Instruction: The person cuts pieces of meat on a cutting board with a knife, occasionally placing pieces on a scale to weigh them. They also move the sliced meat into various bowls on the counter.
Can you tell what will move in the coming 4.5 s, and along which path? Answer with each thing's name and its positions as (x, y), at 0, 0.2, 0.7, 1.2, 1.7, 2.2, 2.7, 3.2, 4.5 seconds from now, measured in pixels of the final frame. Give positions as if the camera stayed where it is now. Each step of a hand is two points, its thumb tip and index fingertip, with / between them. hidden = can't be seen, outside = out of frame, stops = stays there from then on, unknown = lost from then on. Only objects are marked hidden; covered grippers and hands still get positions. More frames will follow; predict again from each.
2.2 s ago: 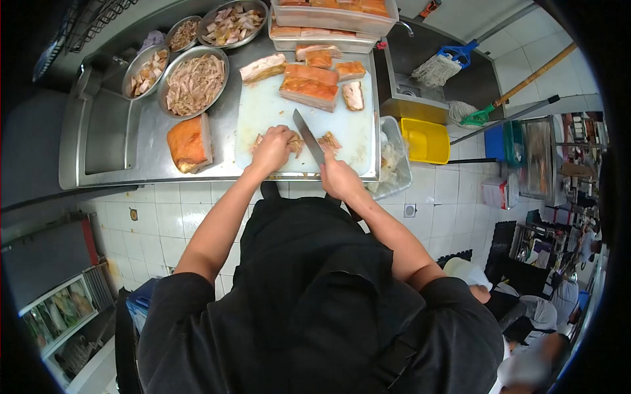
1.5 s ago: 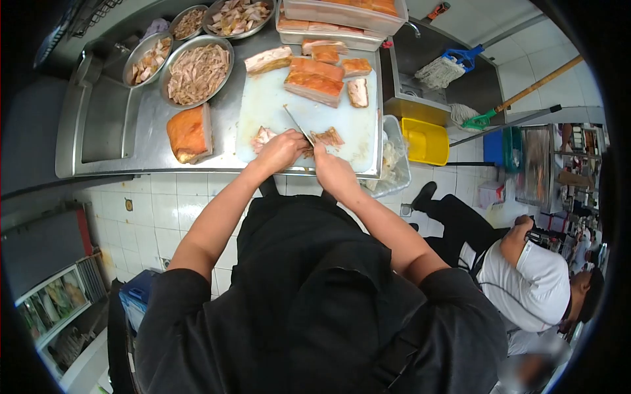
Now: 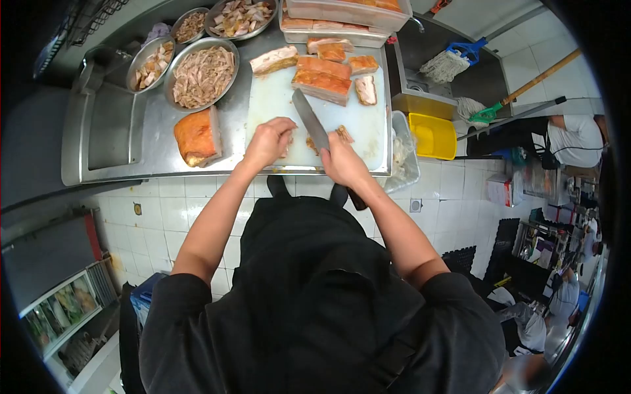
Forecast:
kitchen knife: (315, 128) (314, 151) (322, 135) (310, 123) (307, 125) (308, 127) (308, 127) (303, 134) (294, 127)
small pale piece of meat: (284, 146) (276, 143) (309, 144) (310, 144) (308, 147) (307, 147) (306, 148) (304, 150) (294, 147)
left hand: (289, 131)/(294, 125) (266, 131)/(267, 120) (301, 137)/(306, 124) (302, 142)/(305, 138) (306, 147)/(306, 141) (301, 143)/(305, 136) (303, 143)/(304, 139) (297, 147)/(299, 143) (286, 146)/(293, 141)
right hand: (323, 149)/(331, 141) (324, 169)/(331, 160) (338, 162)/(340, 151) (328, 146)/(328, 139) (328, 154)/(328, 148) (332, 152)/(330, 144) (331, 152)/(331, 143) (322, 156)/(320, 144) (307, 149)/(308, 136)

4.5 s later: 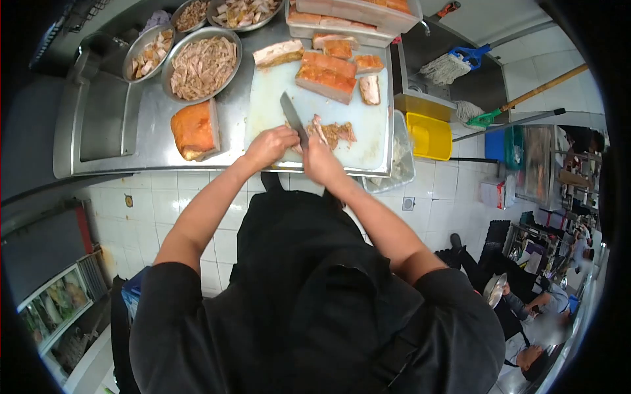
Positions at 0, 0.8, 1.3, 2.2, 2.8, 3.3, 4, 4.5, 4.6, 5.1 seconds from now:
kitchen knife: (297, 124) (294, 124) (363, 137) (322, 167) (216, 80) (287, 93) (343, 143) (339, 140) (338, 138) (351, 135)
pile of sliced meat strips: (333, 133) (333, 133) (333, 133) (313, 125) (205, 56) hidden hidden hidden hidden hidden
large slab of roast pork: (195, 130) (195, 130) (195, 130) (195, 130) (195, 130) (195, 130) (202, 130) (203, 133) (204, 137) (303, 114)
left hand: (288, 143)/(295, 138) (286, 146)/(292, 145) (310, 148)/(296, 107) (329, 120)/(319, 106) (202, 36)/(198, 32) (224, 39)/(206, 33) (215, 110)/(173, 110) (203, 130)/(186, 120) (199, 136)/(198, 127) (256, 132)/(286, 107)
right hand: (308, 146)/(310, 134) (302, 156)/(308, 148) (370, 171)/(374, 164) (321, 162)/(323, 160) (211, 86)/(219, 82) (295, 123)/(303, 118) (355, 168)/(359, 160) (351, 162)/(355, 155) (350, 160)/(355, 153) (358, 156)/(362, 149)

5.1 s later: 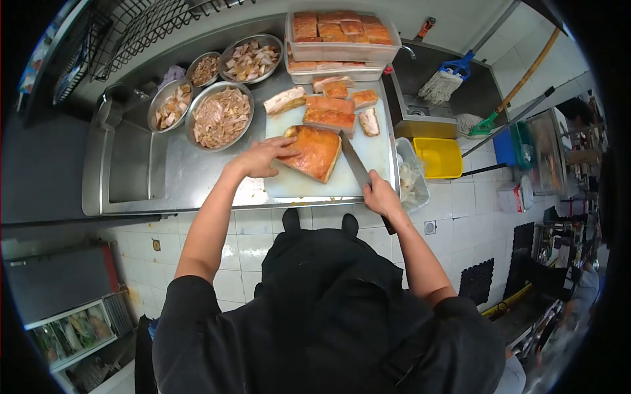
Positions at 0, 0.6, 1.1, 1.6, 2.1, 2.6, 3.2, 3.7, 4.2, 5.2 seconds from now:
kitchen knife: (357, 165) (366, 178) (356, 175) (366, 176) (321, 163) (319, 163) (318, 161) (317, 161) (317, 161) (298, 140)
large slab of roast pork: (312, 152) (308, 160) (312, 163) (312, 165) (316, 167) (316, 167) (313, 164) (317, 165) (316, 164) (316, 157)
left hand: (272, 172)/(296, 148) (292, 160)/(285, 132) (290, 160)/(289, 136) (259, 130)/(256, 131) (305, 175)/(304, 154) (304, 175)/(305, 154) (277, 140)/(276, 136) (305, 157)/(305, 153) (299, 150)/(299, 148) (298, 146)/(296, 142)
right hand: (365, 183)/(369, 177) (383, 197)/(387, 191) (368, 198)/(371, 191) (378, 198)/(382, 190) (338, 196)/(339, 187) (339, 195)/(339, 189) (338, 196)/(338, 189) (339, 196)/(338, 189) (338, 197)/(338, 189) (316, 162)/(319, 156)

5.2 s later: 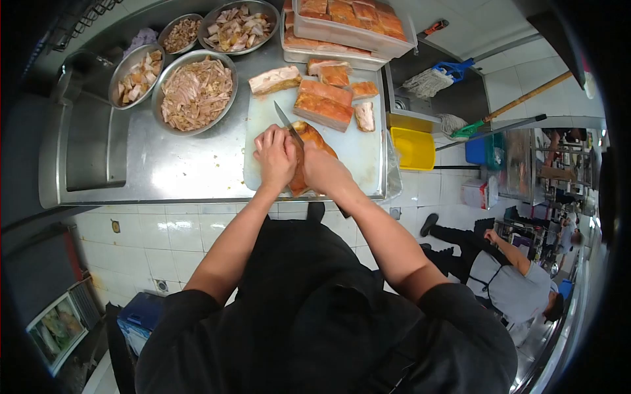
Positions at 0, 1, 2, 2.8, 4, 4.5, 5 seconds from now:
kitchen knife: (293, 132) (308, 156) (329, 169) (300, 168) (296, 168) (295, 169) (336, 150)
large slab of roast pork: (308, 151) (313, 155) (331, 141) stops
left hand: (289, 137)/(286, 132) (289, 129)/(287, 124) (280, 172)/(267, 149) (278, 175)/(271, 148) (273, 152)/(270, 148) (274, 153)/(272, 149) (307, 148)/(291, 120)
right hand: (312, 161)/(315, 153) (322, 183)/(322, 178) (344, 205)/(348, 191) (331, 203)/(330, 195) (328, 200)/(328, 194) (323, 201)/(323, 196) (348, 184)/(356, 178)

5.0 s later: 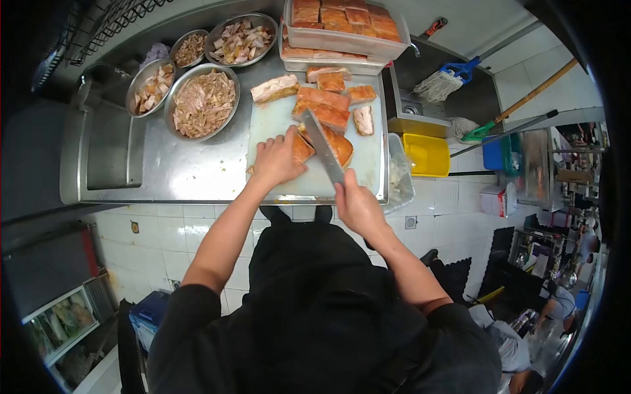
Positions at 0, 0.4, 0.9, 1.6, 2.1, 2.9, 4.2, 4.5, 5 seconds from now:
kitchen knife: (326, 153) (341, 178) (327, 181) (297, 172) (290, 167) (308, 172) stops
square block of roast pork: (301, 148) (276, 107) (271, 113) stops
chunk of roast pork belly: (275, 170) (270, 169) (276, 170) (284, 173) (282, 170) (267, 164) hidden hidden outside
left hand: (303, 153)/(287, 126) (286, 117)/(263, 98) (283, 165)/(275, 154) (282, 169)/(280, 156) (282, 168)/(279, 155) (280, 179)/(257, 147) unknown
right hand: (338, 185)/(347, 180) (355, 205)/(361, 198) (344, 201)/(346, 194) (325, 208)/(325, 202) (310, 198)/(311, 192) (330, 196)/(331, 185) (333, 191)/(335, 185) (332, 189)/(333, 183) (328, 187)/(331, 182)

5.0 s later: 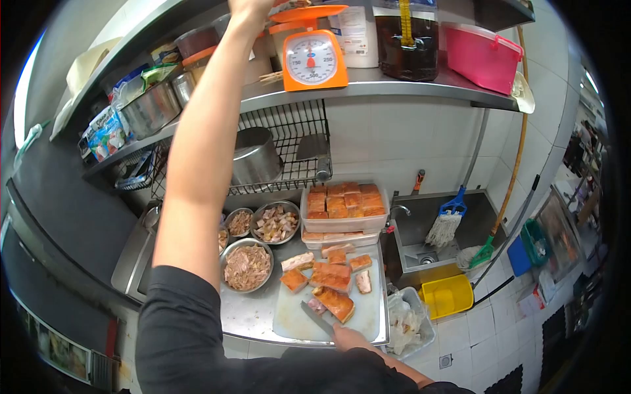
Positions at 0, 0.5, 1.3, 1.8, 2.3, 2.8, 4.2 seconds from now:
kitchen knife: (320, 322) (320, 322) (313, 327) (304, 314) (322, 317) (319, 330) (322, 329)
chunk of roast pork belly: (291, 209) (292, 312) (304, 324) (305, 324) (285, 314) (252, 0) hidden
left hand: outside (299, 308)/(282, 304) (303, 317)/(302, 313) (302, 317)/(302, 313) (276, 308)/(280, 298) outside outside
right hand: (334, 333)/(338, 329) (335, 334)/(337, 329) (327, 349)/(330, 345) (317, 335)/(318, 331) (336, 335)/(339, 329) (335, 338)/(337, 332) (335, 341)/(339, 335)

